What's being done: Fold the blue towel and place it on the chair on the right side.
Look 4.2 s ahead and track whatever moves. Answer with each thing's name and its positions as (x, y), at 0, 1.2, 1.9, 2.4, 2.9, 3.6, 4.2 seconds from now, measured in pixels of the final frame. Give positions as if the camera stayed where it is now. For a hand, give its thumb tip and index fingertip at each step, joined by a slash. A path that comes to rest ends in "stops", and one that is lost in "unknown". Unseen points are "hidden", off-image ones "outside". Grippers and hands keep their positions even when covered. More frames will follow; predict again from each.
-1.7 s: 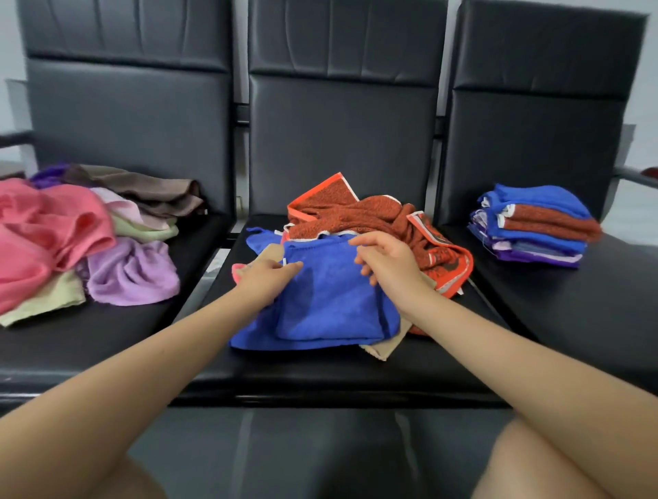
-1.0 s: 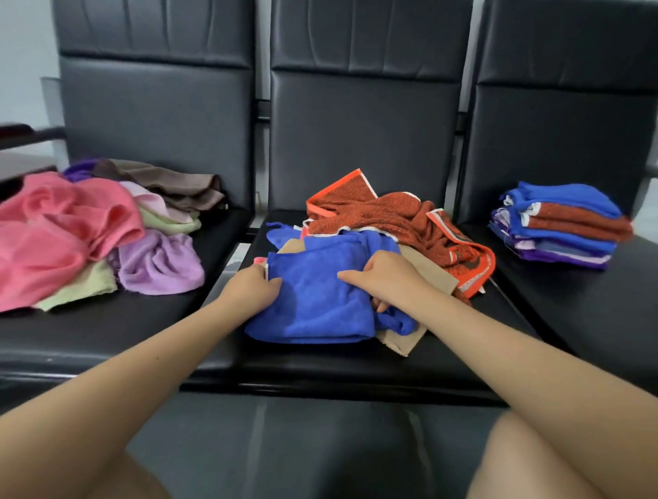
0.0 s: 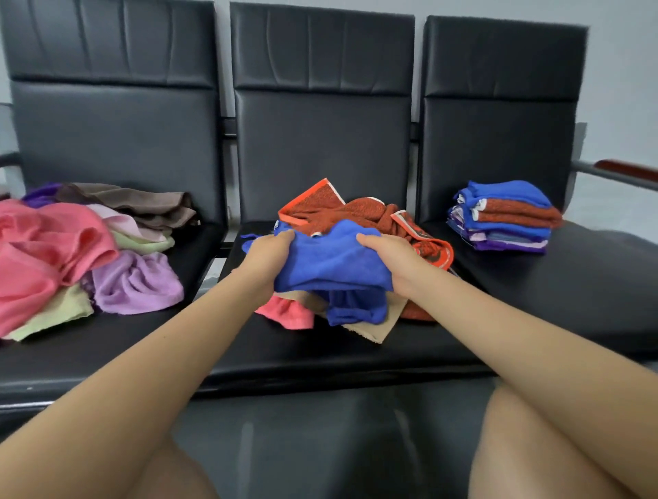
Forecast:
blue towel: (332, 259) (508, 187) (514, 187) stops
blue towel: (356, 306) (356, 306) (356, 306) (334, 268) (372, 239) (376, 229) (364, 275)
left hand: (290, 232)/(293, 240) (479, 196)/(479, 193) (333, 235)/(340, 238) (317, 281)/(318, 278) (335, 259)/(328, 264) (333, 202)/(335, 220) (295, 261)/(298, 275)
right hand: (355, 235)/(356, 239) (531, 191)/(543, 188) (367, 248)/(377, 261) (344, 305)/(359, 310) (401, 206)/(392, 213) (437, 179)/(421, 176) (441, 219)/(426, 233)

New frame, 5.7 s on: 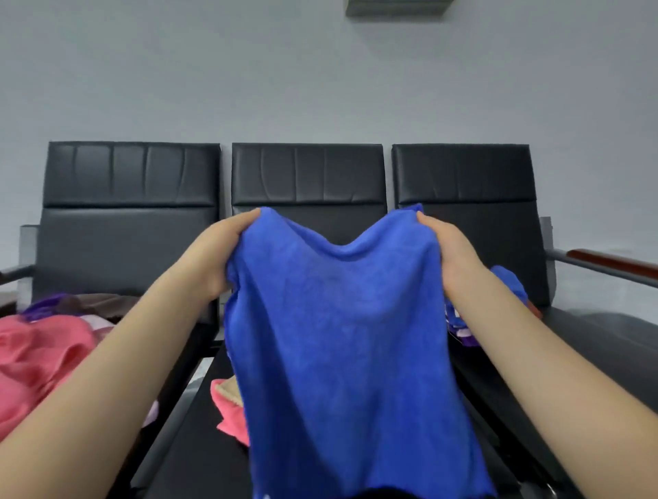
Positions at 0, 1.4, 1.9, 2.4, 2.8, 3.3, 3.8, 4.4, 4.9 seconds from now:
blue towel: (347, 355) (334, 433) (330, 429) (327, 425) (328, 412) (325, 402) (328, 398) (328, 398) (331, 423)
left hand: (265, 213)/(278, 227) (319, 415)/(310, 418) outside/(321, 497) outside/(321, 496) (332, 492)/(322, 467) (311, 435)/(309, 458) (294, 416)/(269, 424) (233, 390)/(245, 408) (243, 397)/(249, 409)
right hand: (410, 214)/(404, 227) (347, 463)/(363, 437) outside outside/(365, 493) (352, 451)/(360, 450) (338, 475)/(349, 455) (389, 384)/(387, 392) (418, 392)/(408, 398) (407, 373)/(404, 381)

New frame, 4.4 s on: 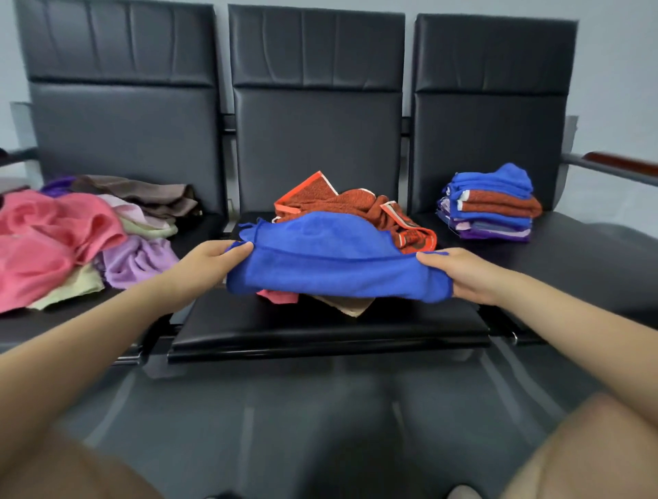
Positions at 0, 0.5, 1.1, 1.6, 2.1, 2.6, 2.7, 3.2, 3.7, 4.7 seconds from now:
blue towel: (334, 259) (336, 281) (333, 270) (334, 274) (334, 264) (334, 269) (337, 269) (365, 274) (322, 274) (319, 265)
left hand: (251, 247)/(261, 263) (259, 257)/(265, 268) (257, 229)/(254, 245) (263, 234)/(263, 243) (256, 222)/(262, 234) (267, 242)/(263, 256) (268, 247)/(268, 258) (284, 252)/(288, 248) (271, 241)/(277, 246) (278, 232)/(282, 243)
right hand: (414, 259)/(405, 266) (407, 244)/(403, 251) (387, 231)/(390, 244) (386, 239)/(387, 237) (400, 222)/(399, 230) (394, 251)/(387, 254) (400, 251)/(395, 252) (436, 245)/(431, 248) (337, 247)/(327, 244) (346, 250)/(364, 240)

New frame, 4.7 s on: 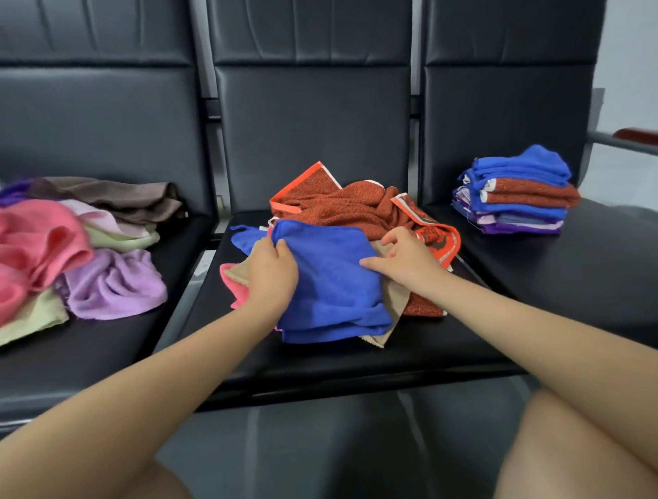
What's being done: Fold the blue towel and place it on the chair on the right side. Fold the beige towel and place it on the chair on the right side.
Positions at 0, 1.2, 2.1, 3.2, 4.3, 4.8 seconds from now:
blue towel: (329, 280) (348, 288) (372, 287) (411, 256) (518, 159) (520, 156)
left hand: (276, 241)/(282, 256) (317, 226)/(311, 230) (347, 226)/(331, 227) (376, 224)/(370, 221) (488, 166)/(480, 171) (394, 189)/(401, 190)
right hand: (360, 259)/(379, 245) (399, 276)/(391, 280) (413, 265)/(410, 268) (449, 243)/(438, 236) (541, 166)/(554, 162) (436, 199)/(438, 210)

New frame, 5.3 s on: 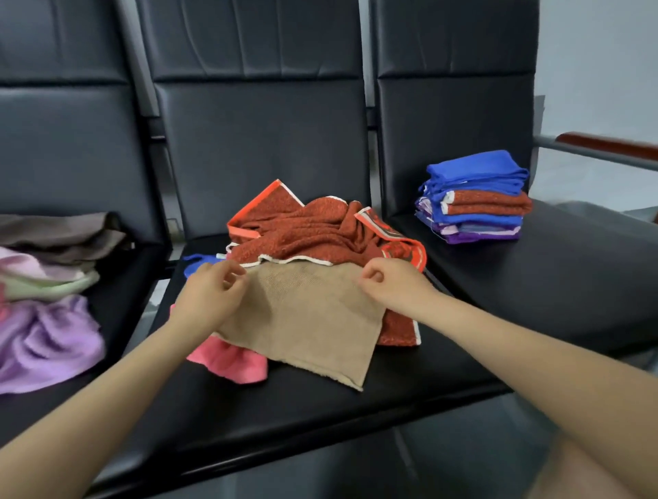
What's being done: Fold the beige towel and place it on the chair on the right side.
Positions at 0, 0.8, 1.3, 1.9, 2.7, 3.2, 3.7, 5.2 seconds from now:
beige towel: (306, 314) (305, 311) (305, 288) (304, 302) (290, 335) (279, 319) (291, 274) (304, 317)
left hand: (243, 279)/(245, 275) (249, 267)/(225, 295) (217, 247)/(215, 253) (210, 314)/(207, 331) (237, 270)/(244, 271) (212, 236)/(232, 253) (132, 183)/(181, 201) (299, 399)/(288, 394)
right hand: (361, 279)/(361, 284) (362, 260)/(366, 267) (356, 214)/(348, 224) (371, 266)/(373, 276) (324, 291)/(325, 275) (334, 295)/(321, 292) (404, 189)/(391, 205) (327, 424)/(322, 387)

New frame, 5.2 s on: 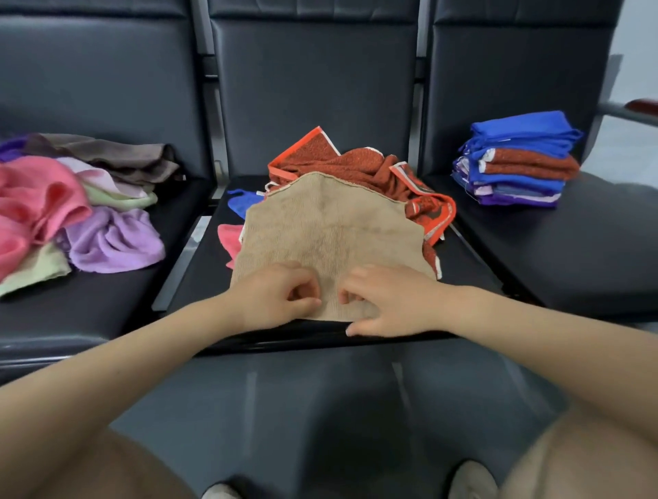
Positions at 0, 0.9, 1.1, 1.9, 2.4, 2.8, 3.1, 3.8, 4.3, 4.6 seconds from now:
beige towel: (331, 247) (337, 225) (338, 250) (335, 259) (333, 257) (333, 260) (333, 260) (343, 246) (320, 249) (329, 249)
left hand: (322, 302)/(312, 301) (273, 231)/(262, 245) (275, 244)/(256, 262) (274, 219)/(271, 226) (276, 207)/(265, 214) (262, 221)/(250, 230) (263, 241)/(253, 254) (277, 220)/(277, 220) (267, 212)/(272, 214) (313, 219)/(307, 227)
right hand: (342, 326)/(341, 300) (403, 228)/(397, 236) (403, 248)/(398, 263) (389, 228)/(398, 236) (393, 228)/(397, 233) (403, 231)/(409, 235) (403, 236)/(412, 250) (410, 195)/(404, 205) (330, 233)/(331, 242) (359, 225)/(373, 219)

